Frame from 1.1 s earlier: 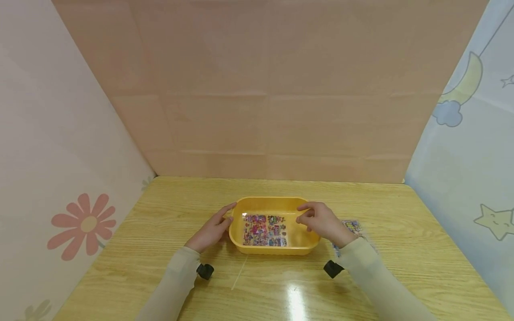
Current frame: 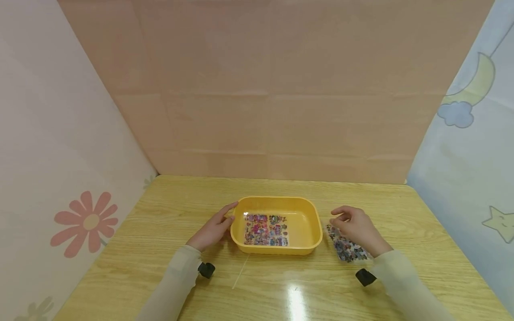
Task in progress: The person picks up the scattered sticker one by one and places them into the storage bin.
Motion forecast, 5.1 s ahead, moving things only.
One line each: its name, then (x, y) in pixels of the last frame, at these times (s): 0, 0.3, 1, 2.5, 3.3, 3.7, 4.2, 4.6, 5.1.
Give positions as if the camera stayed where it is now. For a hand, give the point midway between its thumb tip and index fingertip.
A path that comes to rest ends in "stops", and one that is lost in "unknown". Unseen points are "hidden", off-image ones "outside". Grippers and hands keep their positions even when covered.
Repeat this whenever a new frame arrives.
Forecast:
clear sticker sheet with small figures: (349, 242) (349, 242) (351, 240) (351, 239) (351, 239) (351, 239) (352, 237) (352, 234) (351, 228)
right hand: (336, 220) (346, 224) (358, 230) (360, 231) (366, 235) (373, 235) (374, 229) (374, 223) (374, 219)

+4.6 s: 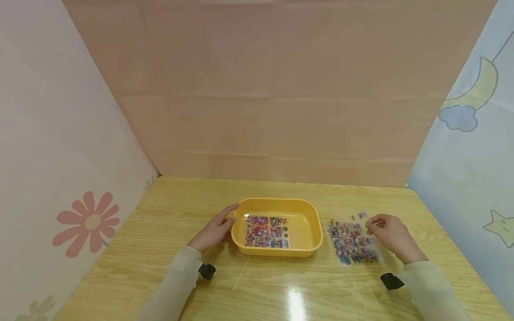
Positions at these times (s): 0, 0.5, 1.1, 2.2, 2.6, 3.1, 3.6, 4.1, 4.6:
clear sticker sheet with small figures: (353, 236) (351, 230) (347, 220) (316, 213) (304, 214) (291, 219) (282, 224) (277, 228) (276, 229)
right hand: (375, 226) (375, 221) (372, 211) (340, 205) (327, 206) (314, 209) (303, 214) (300, 215) (298, 219)

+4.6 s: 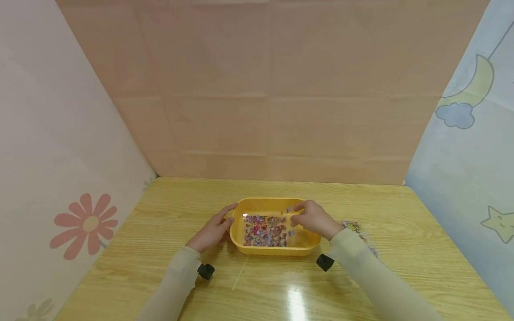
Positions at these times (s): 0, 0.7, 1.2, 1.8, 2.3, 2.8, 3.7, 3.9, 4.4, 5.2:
right hand: (296, 218) (295, 221) (302, 216) (324, 214) (351, 215) (362, 226) (363, 233) (364, 232) (362, 233) (368, 234)

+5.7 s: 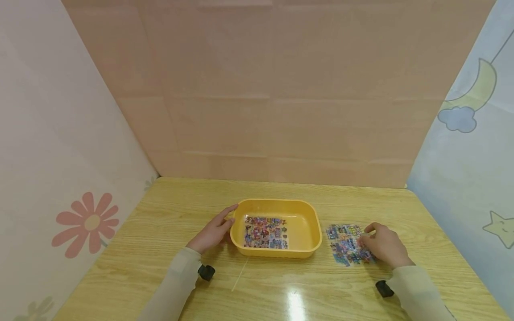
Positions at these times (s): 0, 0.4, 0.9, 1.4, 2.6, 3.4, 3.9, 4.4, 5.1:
clear sticker sheet with blue and orange cartoons: (349, 243) (349, 243) (348, 242) (348, 240) (349, 236) (351, 231) (346, 227) (341, 225) (333, 223)
right hand: (370, 237) (372, 236) (371, 235) (370, 234) (375, 228) (376, 223) (371, 219) (365, 216) (356, 210)

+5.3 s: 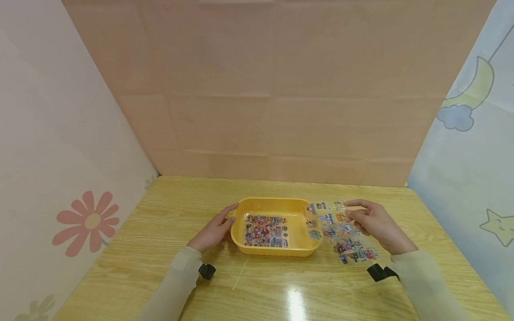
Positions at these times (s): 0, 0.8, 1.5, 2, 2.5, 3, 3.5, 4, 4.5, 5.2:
clear sticker sheet with blue and orange cartoons: (331, 220) (314, 215) (298, 220) (290, 224) (282, 226) (277, 228) (277, 228) (267, 231) stops
right hand: (352, 207) (338, 201) (321, 203) (313, 207) (307, 212) (302, 214) (298, 217) (297, 220) (305, 216) (338, 221)

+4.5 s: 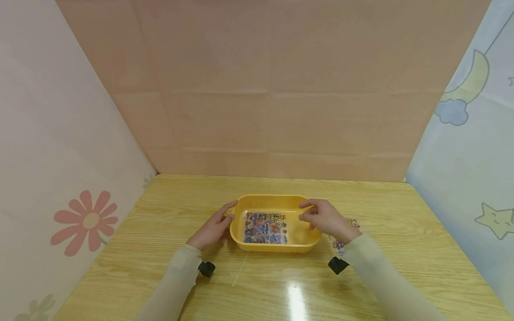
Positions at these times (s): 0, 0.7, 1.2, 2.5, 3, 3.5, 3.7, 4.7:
right hand: (304, 213) (336, 217) (352, 227) (357, 230) stops

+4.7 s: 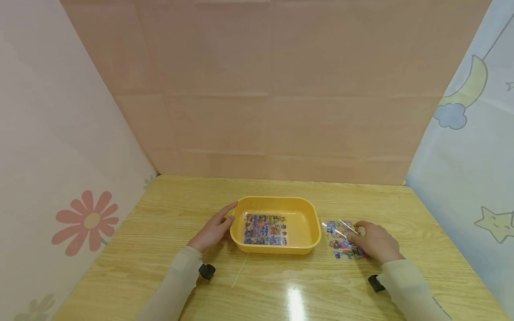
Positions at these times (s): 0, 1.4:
right hand: (359, 234) (370, 227)

